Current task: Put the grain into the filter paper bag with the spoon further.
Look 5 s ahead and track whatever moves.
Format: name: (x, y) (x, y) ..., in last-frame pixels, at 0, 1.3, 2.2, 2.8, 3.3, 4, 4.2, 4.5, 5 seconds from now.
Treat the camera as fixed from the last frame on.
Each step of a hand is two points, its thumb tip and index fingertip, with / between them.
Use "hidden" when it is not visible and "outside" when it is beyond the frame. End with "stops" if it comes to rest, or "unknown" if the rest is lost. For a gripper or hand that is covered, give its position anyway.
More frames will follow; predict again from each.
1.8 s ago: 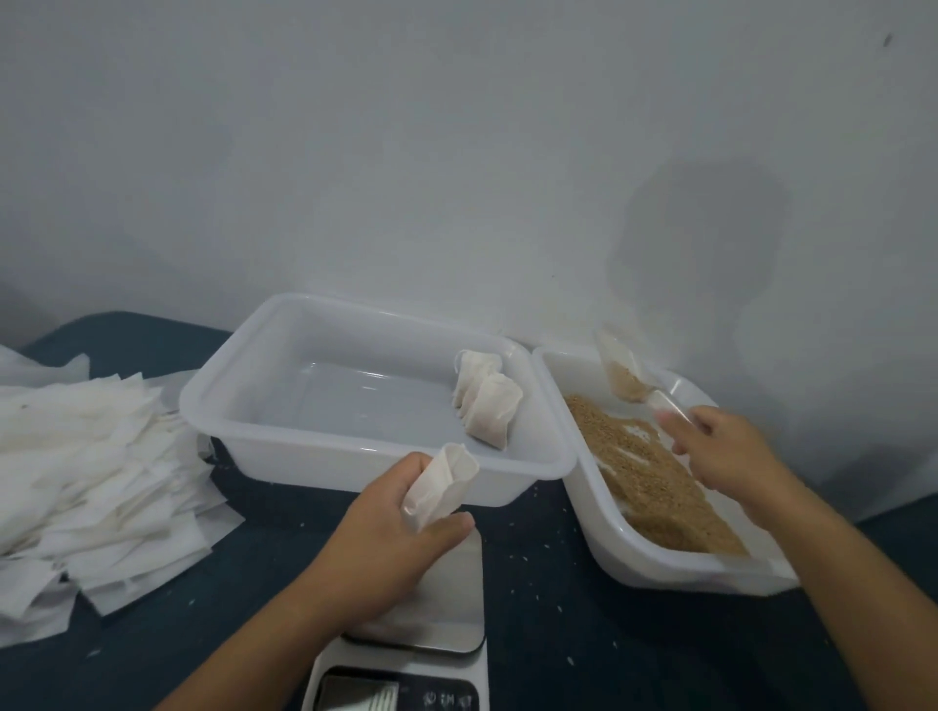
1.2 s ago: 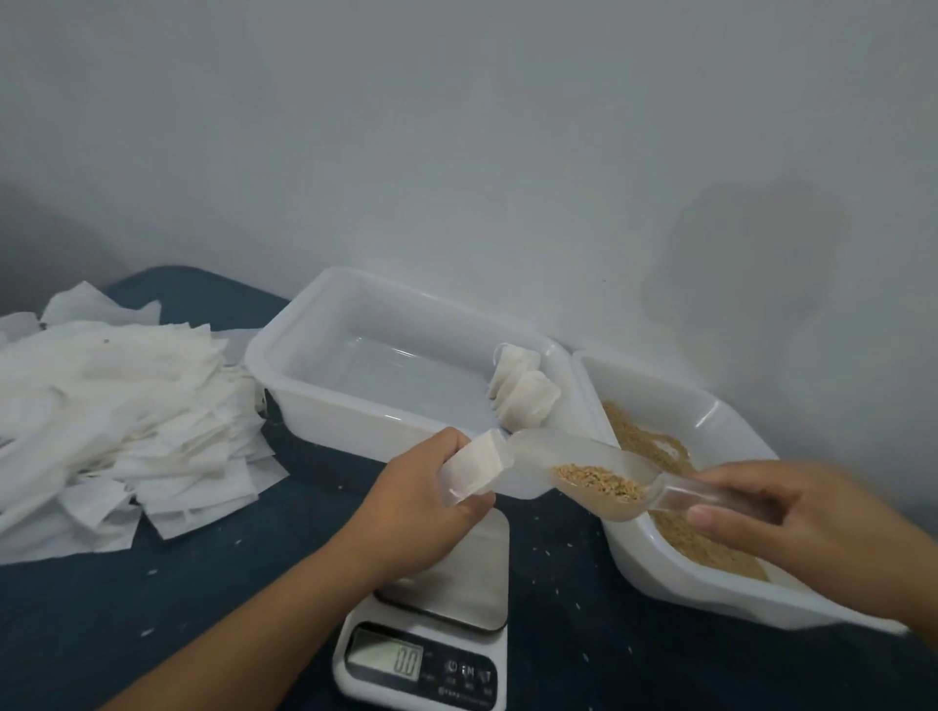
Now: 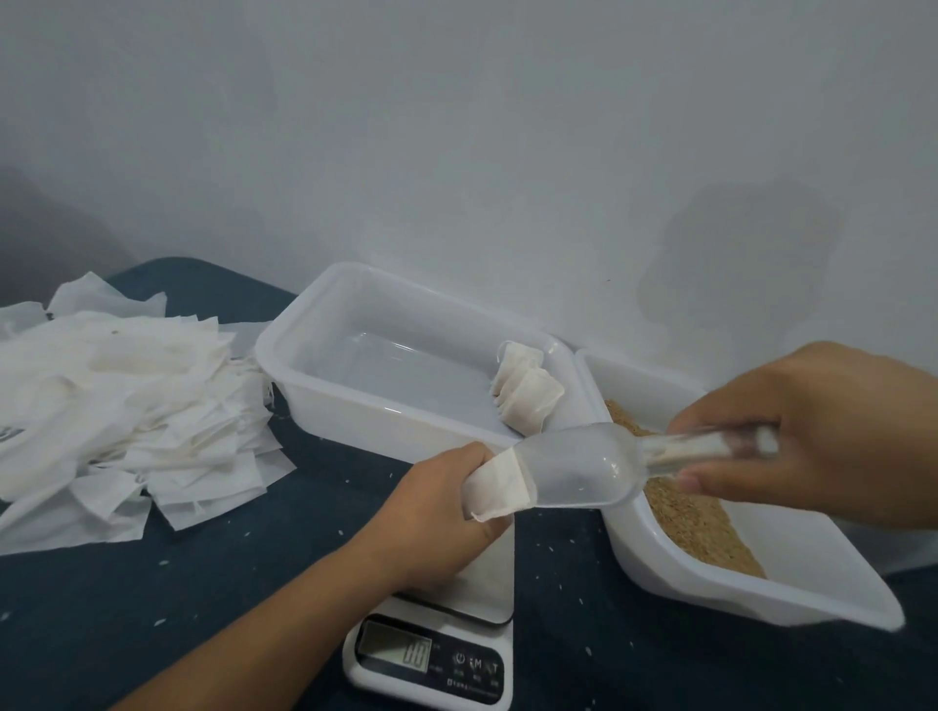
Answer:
clear plastic scoop: (608, 463) (655, 464) (677, 427) (644, 451) (625, 509) (609, 505) stops
white filter paper bag: (497, 487) (492, 473) (487, 464) (482, 463) (491, 486) (493, 505) stops
left hand: (512, 506)/(506, 487) (512, 493)/(505, 473) (511, 489)/(502, 469) (506, 484)/(494, 461) (512, 506)/(500, 480) (520, 524)/(508, 496) stops
right hand: (695, 476)/(653, 442) (671, 470)/(693, 495) (696, 444)/(715, 478) (726, 479)/(690, 485) (738, 524)/(690, 513) (695, 526)/(669, 499) (698, 523)/(670, 489) (714, 521)/(671, 487) (723, 520)/(679, 488)

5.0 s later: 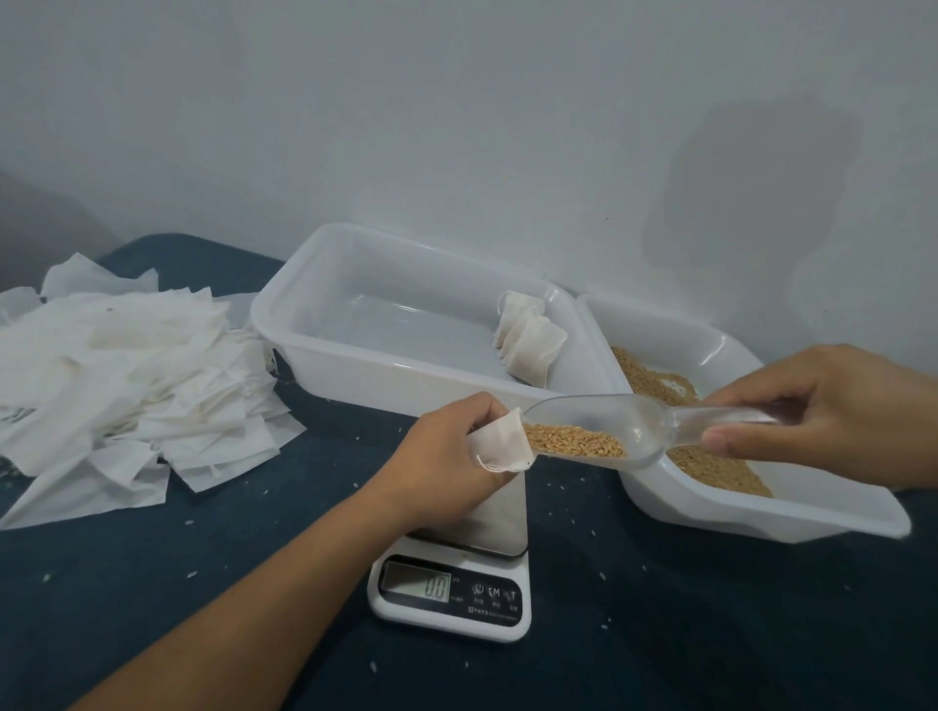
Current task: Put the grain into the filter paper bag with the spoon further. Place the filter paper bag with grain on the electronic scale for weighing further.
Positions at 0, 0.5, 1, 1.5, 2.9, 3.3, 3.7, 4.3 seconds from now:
clear plastic scoop: (619, 431) (622, 432) (602, 420) (555, 323) (483, 344) (518, 337) stops
white filter paper bag: (500, 444) (498, 435) (479, 403) (470, 433) (471, 457) (458, 451) stops
left hand: (530, 460)/(515, 437) (530, 451)/(511, 432) (517, 418)/(516, 405) (517, 408)/(530, 415) (443, 447)/(454, 443) (421, 409)/(416, 437) (394, 395)/(396, 408) (412, 404)/(413, 421)
right hand: (725, 433)/(681, 411) (733, 438)/(696, 436) (690, 448)/(663, 445) (588, 409)/(588, 420) (496, 435)/(525, 441) (526, 417)/(542, 435) (531, 413)/(551, 433) (535, 415)/(551, 434)

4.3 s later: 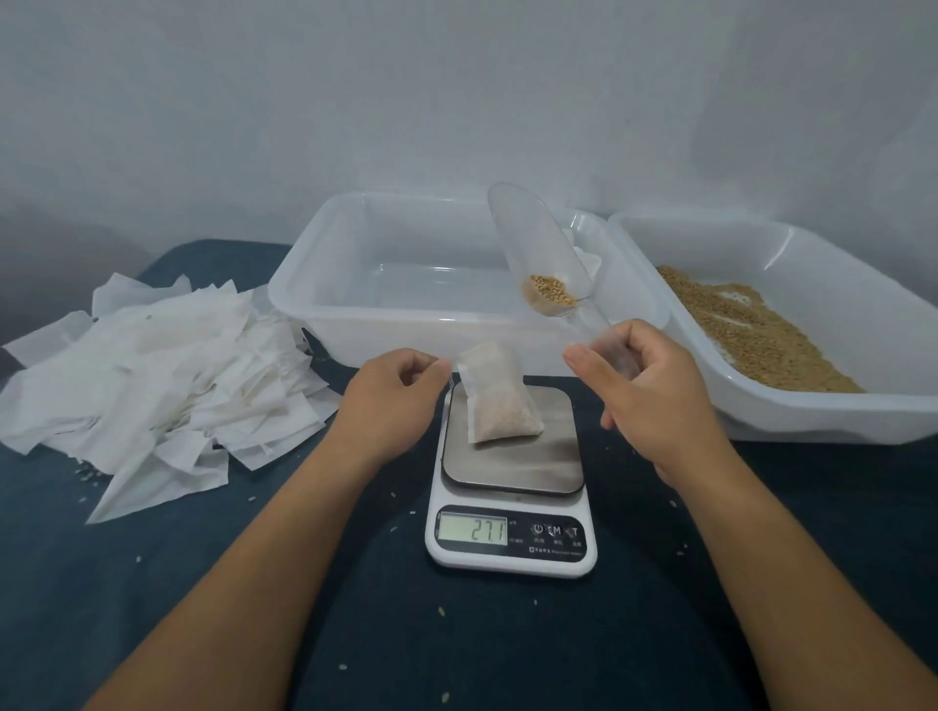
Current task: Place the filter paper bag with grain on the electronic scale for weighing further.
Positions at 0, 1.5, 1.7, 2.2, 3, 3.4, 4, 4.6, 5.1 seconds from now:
clear plastic scoop: (545, 271) (719, 334) stops
white filter paper bag: (497, 396) (531, 384) (538, 388) (527, 386) (657, 233) (706, 220) (723, 222) (714, 213) (649, 313)
left hand: (442, 357)/(446, 374) (514, 361)/(506, 370) (519, 367)/(509, 374) (521, 359)/(507, 373) (648, 252)/(650, 240) (691, 243)/(688, 225) (701, 243)/(695, 224) (695, 257)/(684, 238) (631, 302)/(619, 281)
right hand: (570, 344)/(591, 362) (716, 299)/(736, 305) (602, 320)/(594, 305) (525, 369)/(524, 349) (688, 220)/(695, 227) (727, 226)/(740, 235) (735, 231)/(748, 240) (743, 213)/(759, 220) (625, 283)/(629, 261)

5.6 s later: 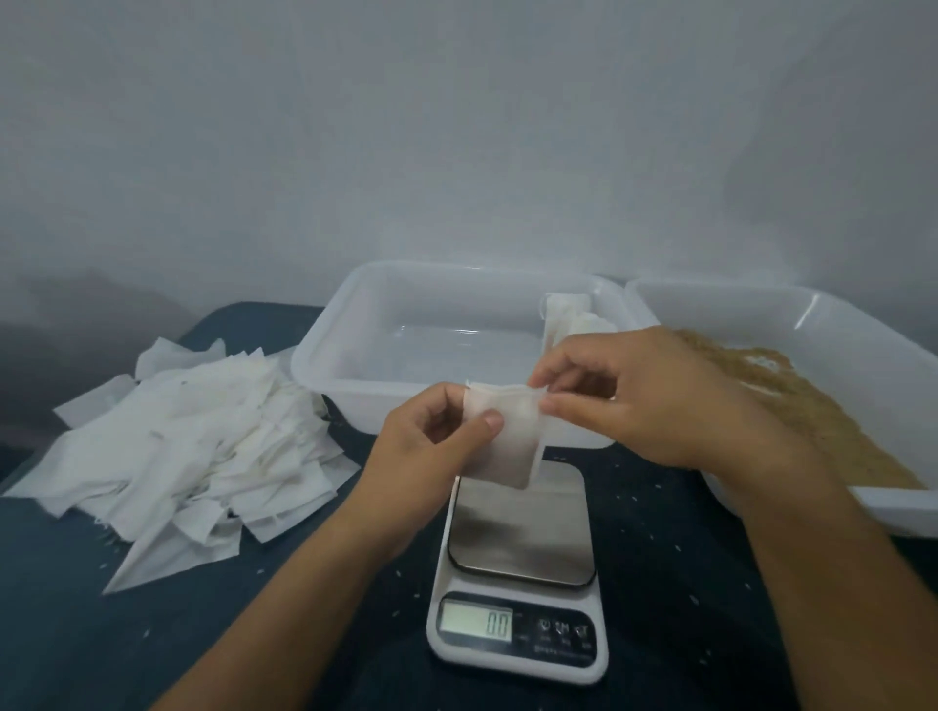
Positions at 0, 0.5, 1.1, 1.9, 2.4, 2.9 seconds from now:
white filter paper bag: (504, 435) (535, 493) (517, 501) (517, 501) (519, 504) (505, 492)
left hand: (500, 416)/(497, 420) (506, 471)/(499, 471) (426, 428)/(434, 428) (447, 440)/(449, 446) (452, 438)/(455, 449) (492, 450)/(501, 442)
right hand: (541, 404)/(531, 389) (559, 448)/(549, 447) (563, 417)/(554, 394) (501, 449)/(469, 422) (489, 447)/(480, 437) (487, 429)/(495, 433)

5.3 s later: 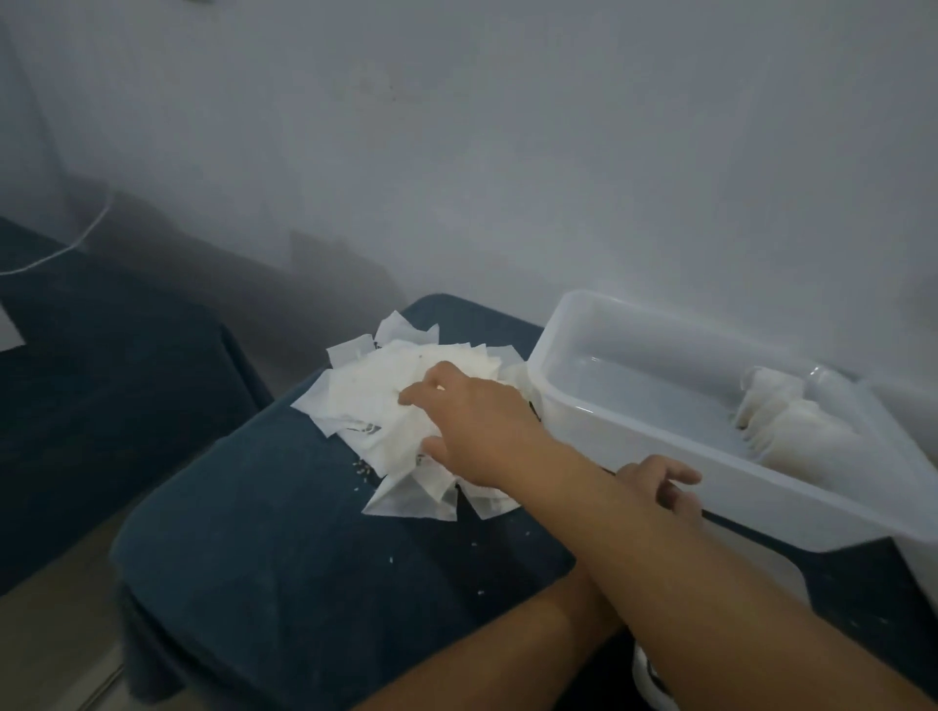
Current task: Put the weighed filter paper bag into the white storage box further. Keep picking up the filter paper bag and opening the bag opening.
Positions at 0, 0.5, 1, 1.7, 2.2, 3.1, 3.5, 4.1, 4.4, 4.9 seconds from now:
white filter paper bag: hidden (466, 418) (742, 473) (746, 518) (756, 524) (746, 496) (763, 523) (775, 559) (779, 567) (773, 591)
right hand: (425, 434)/(404, 391) (447, 417)/(459, 418) (743, 486)/(752, 499) (795, 533)/(766, 537) (785, 541)/(791, 524) (850, 522)/(871, 497) (777, 554)/(776, 527) (808, 567)/(814, 567) (843, 559)/(860, 577) (832, 581)/(802, 596)

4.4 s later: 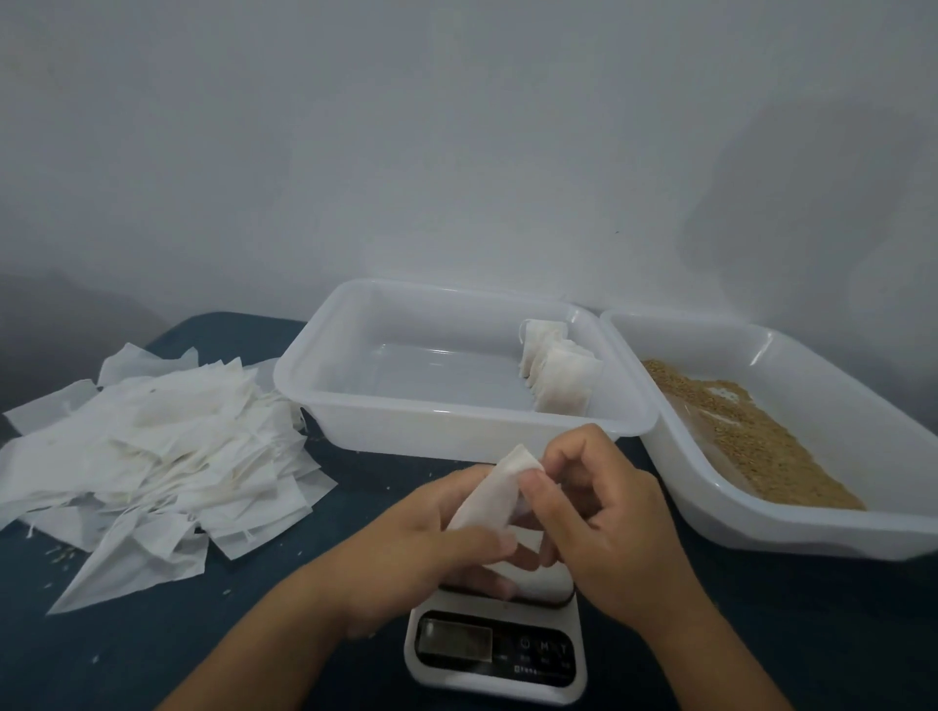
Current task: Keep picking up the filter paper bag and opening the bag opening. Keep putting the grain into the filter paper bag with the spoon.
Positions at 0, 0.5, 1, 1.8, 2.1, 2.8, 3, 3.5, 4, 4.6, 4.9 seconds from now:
clear plastic scoop: (709, 444) (709, 444) (709, 444) (709, 444) (709, 444) (709, 444) (712, 427) (740, 438) (889, 476) (725, 417) (683, 392)
white filter paper bag: (491, 501) (484, 527) (501, 512) (521, 492) (520, 470) (525, 465) (519, 459) (524, 464) (531, 479) stops
left hand: (515, 533)/(546, 486) (513, 557)/(547, 517) (571, 520)/(608, 499) (556, 537)/(570, 462) (550, 493)/(560, 436) (555, 495)/(547, 470) (551, 479)/(537, 454) (551, 484)/(546, 456) (557, 504)/(549, 471) (560, 498)/(550, 465) (557, 493)/(548, 460)
right hand: (526, 476)/(543, 486) (519, 499)/(506, 522) (544, 481)/(520, 521) (538, 479)/(557, 541) (532, 496)/(538, 505) (707, 366)/(700, 368) (717, 465)/(736, 461) (785, 439)/(812, 453) outside (753, 424)/(758, 430) (685, 397)/(690, 407)

